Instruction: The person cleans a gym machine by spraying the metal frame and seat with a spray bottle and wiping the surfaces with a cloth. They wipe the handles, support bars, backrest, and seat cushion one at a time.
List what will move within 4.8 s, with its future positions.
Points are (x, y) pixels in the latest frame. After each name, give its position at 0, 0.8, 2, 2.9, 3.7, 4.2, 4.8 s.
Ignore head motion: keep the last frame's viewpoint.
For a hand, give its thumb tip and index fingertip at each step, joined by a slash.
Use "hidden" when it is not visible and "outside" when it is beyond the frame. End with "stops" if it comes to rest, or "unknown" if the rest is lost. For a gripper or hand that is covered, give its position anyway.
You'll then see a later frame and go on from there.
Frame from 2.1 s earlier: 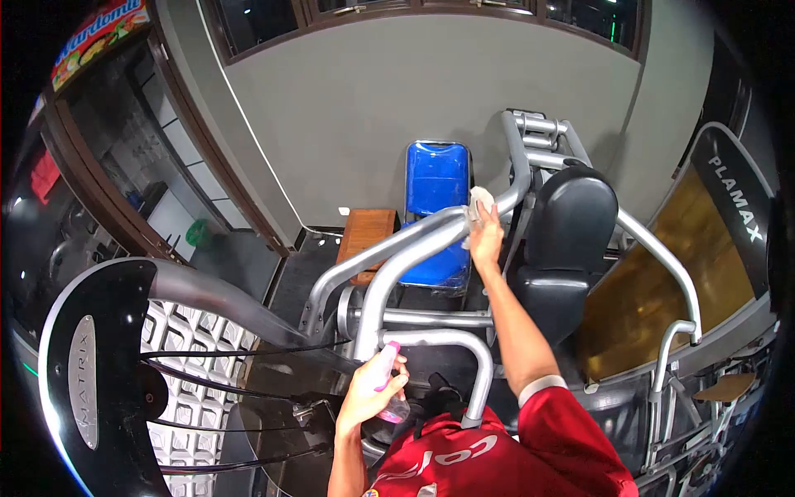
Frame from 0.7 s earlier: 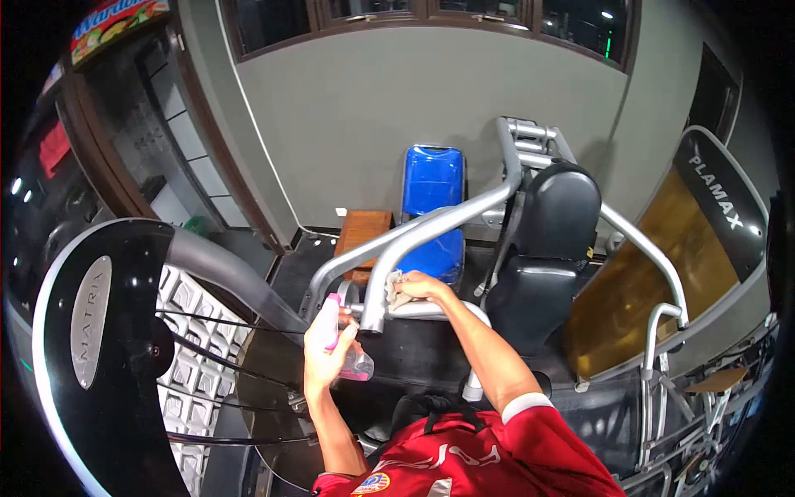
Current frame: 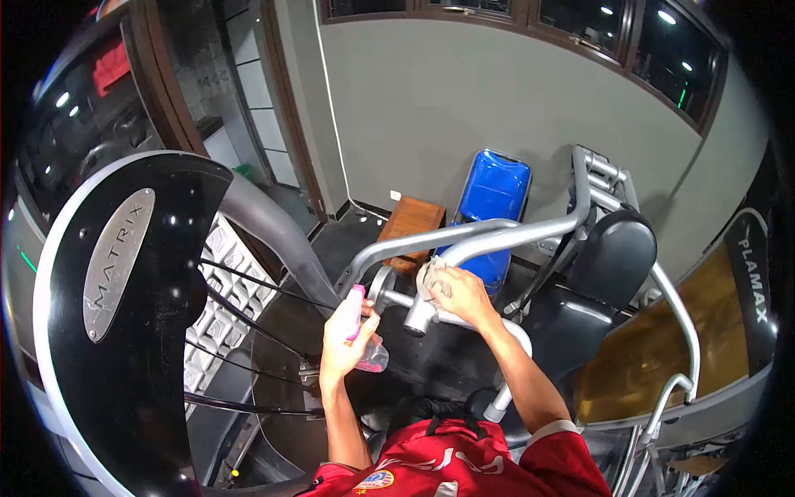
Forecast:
clear spray bottle with pink nozzle: (361, 333) (342, 324) (344, 326) (363, 334) (361, 331) (372, 334) (399, 343)
beige cleaning cloth: (432, 278) (409, 336) (428, 336) (423, 306) (423, 367) (435, 350) (525, 353)
left hand: (374, 319)/(366, 297) (353, 312)/(342, 286) (352, 311)/(340, 284) (375, 317)/(367, 294) (371, 314)/(365, 296) (385, 321)/(376, 297) (413, 332)/(412, 314)
right hand: (438, 291)/(436, 278) (426, 368)/(408, 354) (456, 326)/(443, 319) (386, 326)/(388, 319) (430, 355)/(427, 353) (442, 342)/(436, 334) (525, 373)/(533, 351)

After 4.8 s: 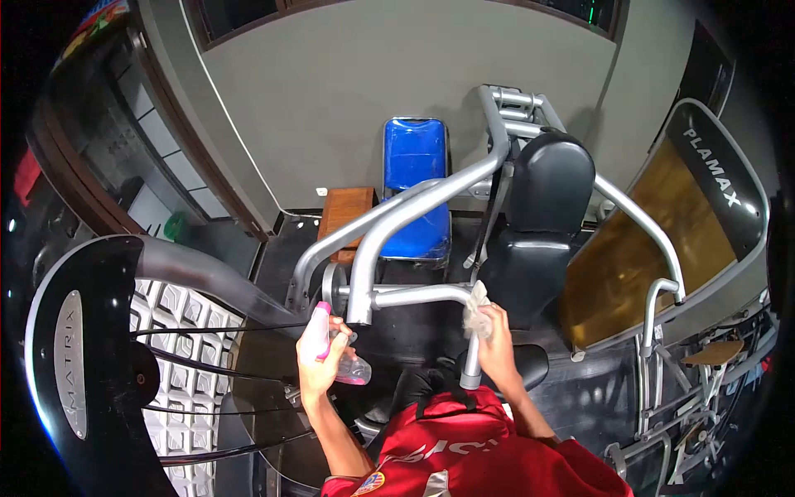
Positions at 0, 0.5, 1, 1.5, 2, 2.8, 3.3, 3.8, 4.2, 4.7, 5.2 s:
clear spray bottle with pink nozzle: (335, 348) (393, 350) (435, 359) (493, 367) (503, 388) (574, 327) (586, 287) (565, 279) (547, 273) (544, 254) (543, 241)
beige cleaning cloth: (477, 313) (428, 284) (479, 307) (541, 361) (553, 368) (616, 309) (625, 286) (606, 290) (590, 293) (591, 281) (568, 140)
left hand: (344, 333)/(339, 315) (409, 340)/(404, 323) (451, 364)/(447, 323) (508, 380)/(506, 347) (515, 395)/(510, 363) (580, 316)/(572, 306) (589, 269)/(583, 272) (573, 267)/(568, 267) (557, 266)/(552, 264) (554, 249)/(550, 247) (551, 237)/(547, 234)
right hand: (485, 333)/(485, 308) (451, 296)/(433, 278) (496, 321)/(484, 300) (560, 358)/(556, 344) (574, 361)/(570, 351) (631, 308)/(622, 296) (638, 282)/(630, 272) (621, 287)/(612, 278) (606, 292)/(600, 284) (610, 276)/(601, 272) (571, 156)/(567, 136)

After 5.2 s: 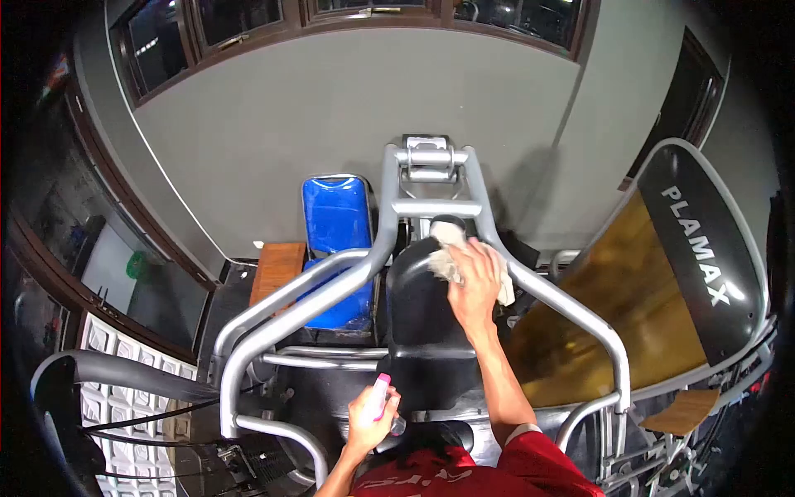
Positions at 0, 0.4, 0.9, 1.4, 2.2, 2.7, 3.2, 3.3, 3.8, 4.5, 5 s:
clear spray bottle with pink nozzle: (384, 404) (392, 385) (377, 379) (354, 374) (349, 379) (361, 386) (371, 387) (374, 388) (360, 390) stops
beige cleaning cloth: (455, 252) (425, 250) (508, 264) (409, 266) (382, 306) (436, 238) (491, 340) (487, 346) (398, 355) (488, 349) (464, 252)
left hand: (397, 398)/(394, 393) (404, 380)/(400, 374) (390, 376)/(388, 368) (362, 364)/(358, 356) (359, 365)/(354, 359) (373, 372)/(368, 365) (380, 374)/(375, 358) (383, 375)/(379, 366) (367, 375)/(364, 368) (369, 376)/(366, 369) (372, 379)/(371, 373)
right hand: (458, 275)/(451, 250) (392, 274)/(384, 268) (507, 277)/(513, 257) (377, 296)/(376, 285) (382, 342)/(380, 329) (460, 249)/(447, 231) (493, 336)/(494, 329) (492, 340)/(493, 332) (414, 346)/(398, 339) (511, 344)/(504, 330) (453, 264)/(457, 240)

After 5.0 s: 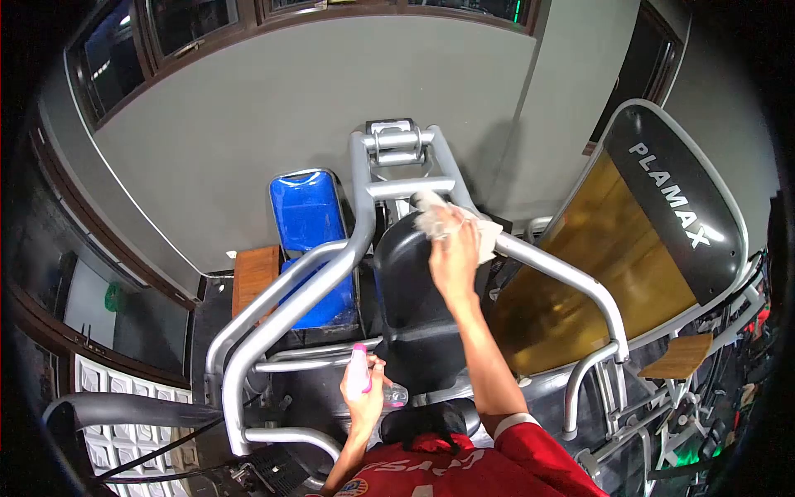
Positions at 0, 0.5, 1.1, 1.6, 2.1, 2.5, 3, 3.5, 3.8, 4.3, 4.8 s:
beige cleaning cloth: (450, 222) (474, 227) (408, 247) (436, 184) (433, 236) (449, 235) (404, 237) (386, 258) (480, 255) (389, 262) (475, 255)
right hand: (439, 235)/(441, 211) (485, 248)/(481, 222) (389, 286)/(368, 272) (457, 190)/(458, 148) (428, 251)/(431, 209) (469, 233)/(465, 200) (418, 250)/(402, 232) (406, 263)/(390, 252) (496, 278)/(489, 242) (377, 278)/(370, 269) (488, 265)/(482, 236)

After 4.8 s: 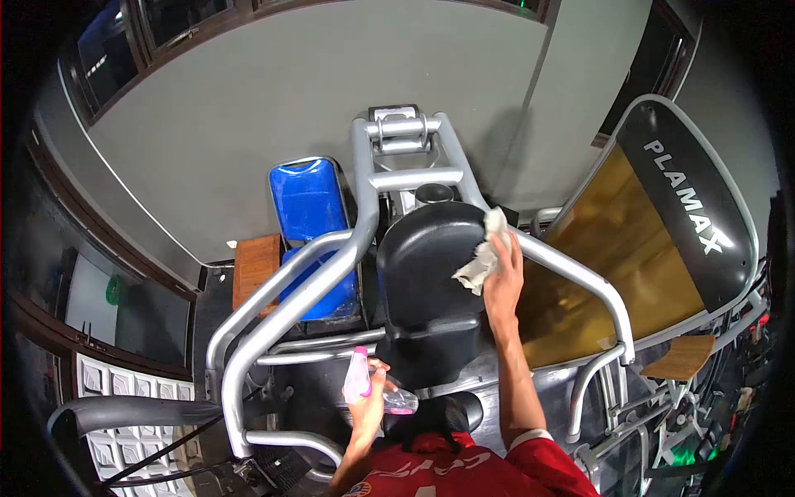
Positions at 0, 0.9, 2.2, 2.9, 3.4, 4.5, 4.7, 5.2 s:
clear spray bottle with pink nozzle: (373, 384) (358, 387) (366, 388) (397, 392) (393, 392) (384, 392) stops
beige cleaning cloth: (484, 255) (397, 323) (418, 347) (426, 274) (431, 332) (447, 331) (452, 337) (479, 236)
left hand: (381, 367)/(378, 362) (356, 366)/(346, 356) (368, 367)/(359, 355) (408, 378)/(406, 371) (403, 379)/(401, 370) (396, 380)/(390, 373) stops
right hand: (499, 266)/(493, 235) (398, 345)/(385, 331) (431, 357)/(419, 337) (444, 286)/(428, 264) (445, 339)/(435, 320) (459, 343)/(456, 324) (461, 337)/(465, 321) (480, 263)/(485, 232)

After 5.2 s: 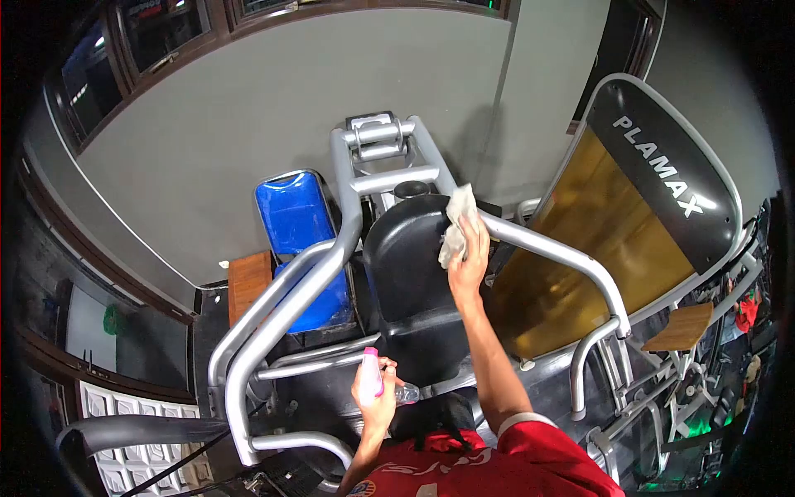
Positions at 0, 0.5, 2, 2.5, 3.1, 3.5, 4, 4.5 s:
clear spray bottle with pink nozzle: (381, 380) (382, 382) (360, 386) (363, 386) (366, 387) (377, 384) (367, 383) (370, 384)
beige cleaning cloth: (457, 224) (464, 307) (383, 311) (382, 327) (473, 315) (478, 307) (382, 336) (432, 314)
left hand: (393, 367)/(387, 360) (390, 367)/(384, 362) (364, 368)/(358, 360) (368, 368)/(359, 355) (370, 366)/(366, 358) (381, 365)/(377, 357) (370, 365)/(355, 348) (373, 364)/(367, 354)
right hand: (462, 250)/(462, 219) (475, 304)/(482, 291) (372, 335)/(368, 325) (387, 344)/(378, 335) (474, 322)/(473, 304) (487, 299)/(484, 289) (400, 321)/(388, 320) (435, 312)/(447, 302)

